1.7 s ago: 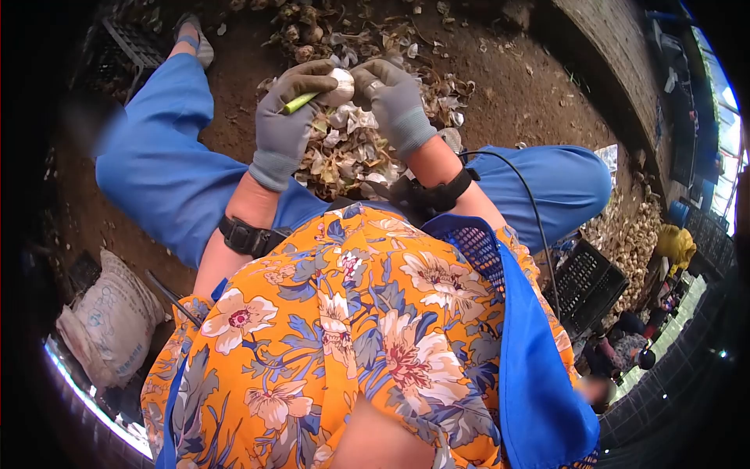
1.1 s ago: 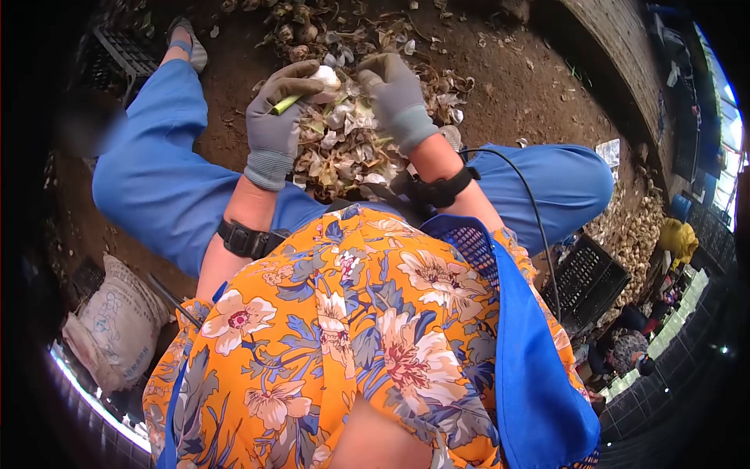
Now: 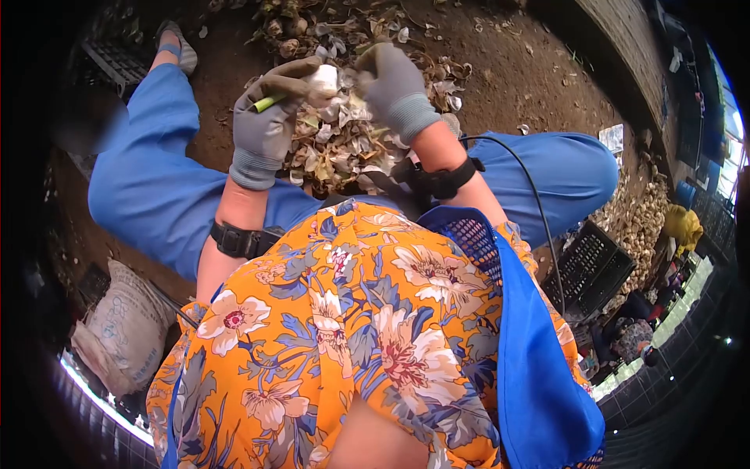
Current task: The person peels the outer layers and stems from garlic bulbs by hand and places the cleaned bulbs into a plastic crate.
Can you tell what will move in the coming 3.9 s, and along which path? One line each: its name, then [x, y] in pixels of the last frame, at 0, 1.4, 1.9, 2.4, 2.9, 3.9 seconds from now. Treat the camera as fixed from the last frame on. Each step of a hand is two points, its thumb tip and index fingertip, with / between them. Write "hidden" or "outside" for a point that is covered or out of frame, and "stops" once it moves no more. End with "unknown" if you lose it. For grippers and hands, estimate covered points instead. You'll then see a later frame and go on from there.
garlic bulb with long green stem: hidden [280, 43] [311, 92] [326, 102] [317, 96] [331, 97]
left hand: [300, 98]/[303, 87] [283, 75]/[245, 57] [330, 111]/[308, 66] [297, 94]/[322, 72] [335, 107]/[309, 72] [304, 93]/[341, 79]
right hand: [360, 72]/[365, 68] [290, 18]/[288, 20] [333, 76]/[330, 71] [354, 87]/[342, 70] [353, 87]/[350, 79] [398, 56]/[397, 40]

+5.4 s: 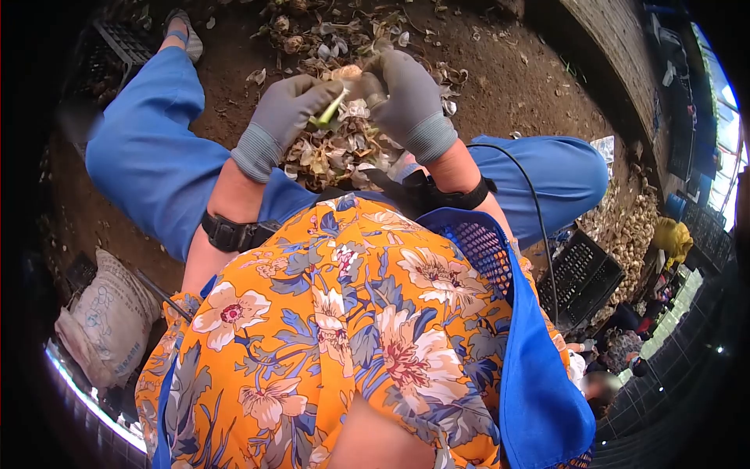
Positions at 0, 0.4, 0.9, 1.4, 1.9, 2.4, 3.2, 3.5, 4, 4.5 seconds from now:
garlic bulb with long green stem: [347, 80] [346, 69] [356, 78] [334, 73] [329, 67] [324, 59] [406, 47] [420, 47] hidden hidden
left hand: [330, 80]/[336, 86] [321, 86]/[337, 86] [332, 73]/[348, 83] [313, 77]/[315, 70] [309, 79]/[309, 66] [293, 74]/[304, 59] [302, 66]/[312, 65] [349, 120]/[341, 94] [330, 87]/[333, 69] [311, 71]/[280, 33]
right hand: [368, 79]/[373, 77] [368, 75]/[373, 67] [371, 76]/[379, 72] [420, 53]/[431, 37] [436, 51]/[429, 44] [437, 29]/[427, 21] [409, 33]/[398, 18] [446, 18]/[420, 19] [315, 7]/outside [321, 38]/[317, 24]

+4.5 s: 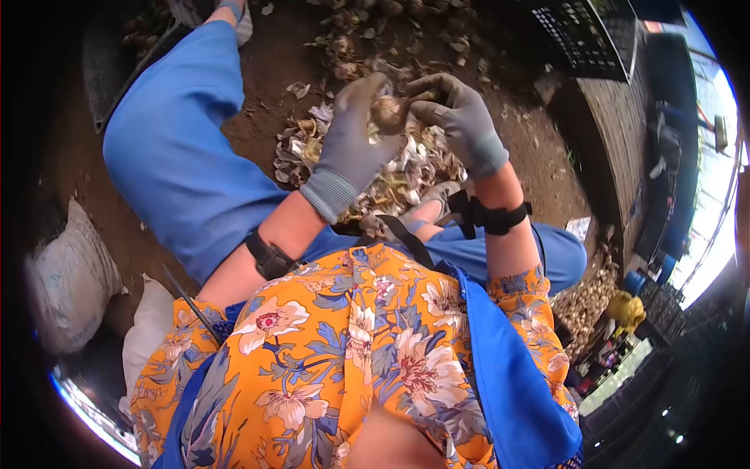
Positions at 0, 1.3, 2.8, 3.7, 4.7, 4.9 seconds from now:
pinkish garlic bulb with stem: [388, 113] [417, 149] [406, 145] [408, 143] stops
left hand: [388, 130]/[374, 80] [431, 167]/[421, 130] [389, 144]/[393, 134] [389, 159]/[412, 150] [395, 148]/[395, 131] [381, 146]/[399, 129]
right hand: [413, 106]/[411, 87] [449, 154]/[439, 141] [470, 136]/[471, 131] [423, 144]/[428, 140] [429, 147]/[425, 141] [427, 155]/[427, 147]

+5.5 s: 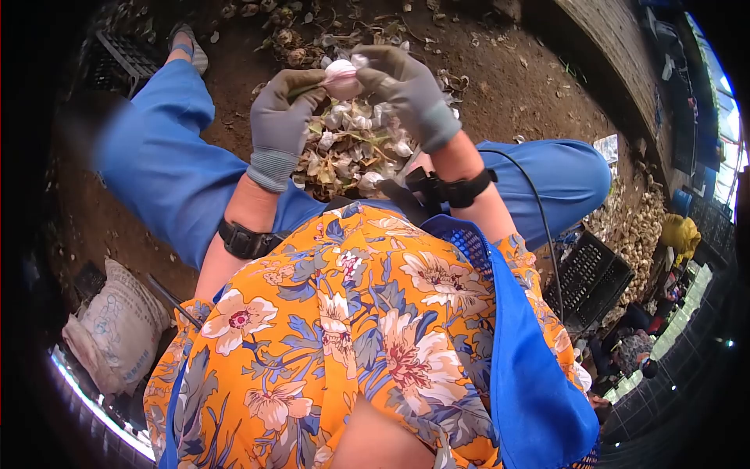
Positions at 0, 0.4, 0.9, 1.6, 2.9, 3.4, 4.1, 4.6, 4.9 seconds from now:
pinkish garlic bulb with stem: [342, 80] [324, 64] outside hidden hidden hidden hidden hidden hidden
small garlic bulb with stem: hidden hidden hidden [270, 23] [314, 97] [327, 90] [324, 84] [327, 86] [320, 81]
left hand: [318, 89]/[317, 74] [298, 78]/[302, 67] [308, 79]/[310, 65] [276, 58]/[252, 54] [326, 92]/[319, 81] [330, 96]/[318, 83] [309, 101]/[313, 82] [307, 98]/[318, 83] [296, 94]/[299, 77]
right hand: [368, 65]/[369, 53] [404, 50]/[407, 36] outside [275, 1]/[277, 5] [354, 85]/[343, 77] [358, 80]/[350, 76] [337, 78]/[340, 66] [349, 82]/[354, 78] [378, 74]/[371, 67]

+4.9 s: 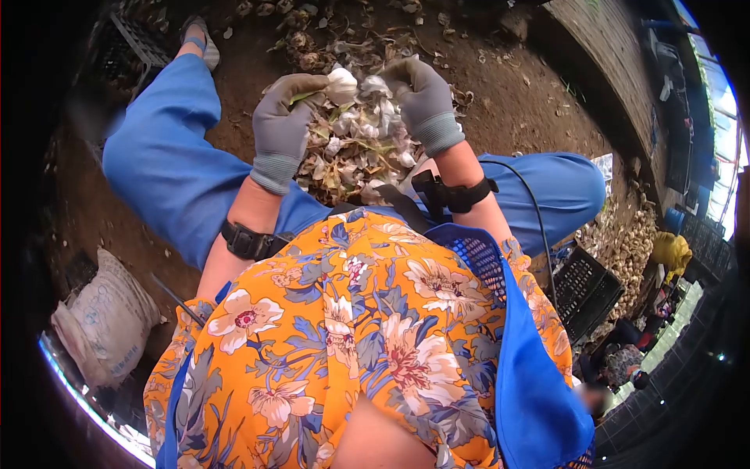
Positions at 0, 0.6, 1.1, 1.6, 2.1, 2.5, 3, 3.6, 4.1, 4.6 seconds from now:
small garlic bulb with stem: [340, 87] [427, 25] hidden hidden hidden hidden hidden hidden hidden hidden
garlic bulb with thick green stem: hidden hidden hidden [326, 70] [346, 86] [341, 89] [348, 94] [382, 80] [342, 46] [320, 35]
left hand: [314, 97]/[320, 81] [332, 99]/[331, 75] [306, 71]/[307, 60] [327, 84]/[298, 50] [329, 88]/[340, 69] [312, 80]/[346, 74] [355, 92]/[341, 73] [344, 96]/[348, 85] [299, 86]/[301, 76] [279, 77]/[276, 70]
right hand: [394, 84]/[388, 78] [454, 4]/[424, 14] [299, 17]/[296, 6] [332, 36]/[325, 43] [369, 67]/[363, 58] [369, 75]/[358, 69] [377, 81]/[367, 77] [426, 57]/[412, 50] [440, 49]/[437, 46] [335, 51]/[341, 37]

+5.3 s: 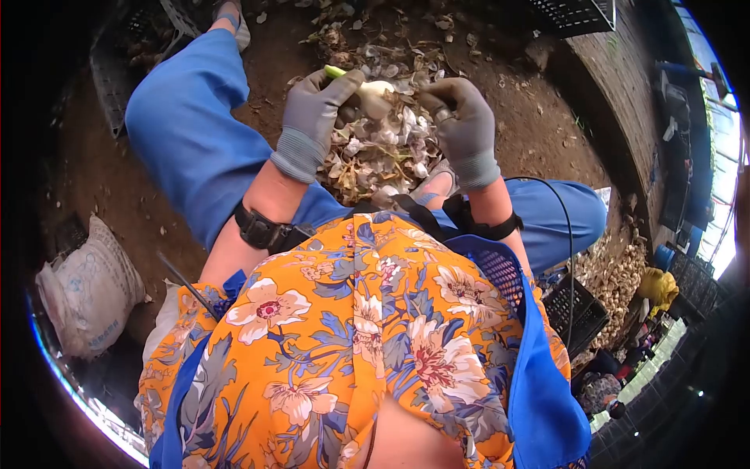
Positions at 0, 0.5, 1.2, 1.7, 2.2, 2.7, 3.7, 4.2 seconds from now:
garlic bulb with thick green stem: [376, 98] [390, 93] [408, 95] [412, 97] [420, 98] [418, 98] [416, 98] [411, 107]
left hand: [358, 74]/[356, 81] [365, 76]/[360, 80] [375, 88]/[375, 81] [379, 100]/[380, 88] [381, 102]/[383, 90] [374, 100]/[379, 86] [366, 101]/[382, 87] [370, 105]/[380, 91]
right hand: [424, 101]/[427, 93] [405, 82]/[397, 83] [414, 80]/[410, 78] [403, 77]/[405, 76] [411, 79]/[409, 79] [419, 88]/[418, 82] [415, 89]/[416, 90] [421, 89]/[410, 88]

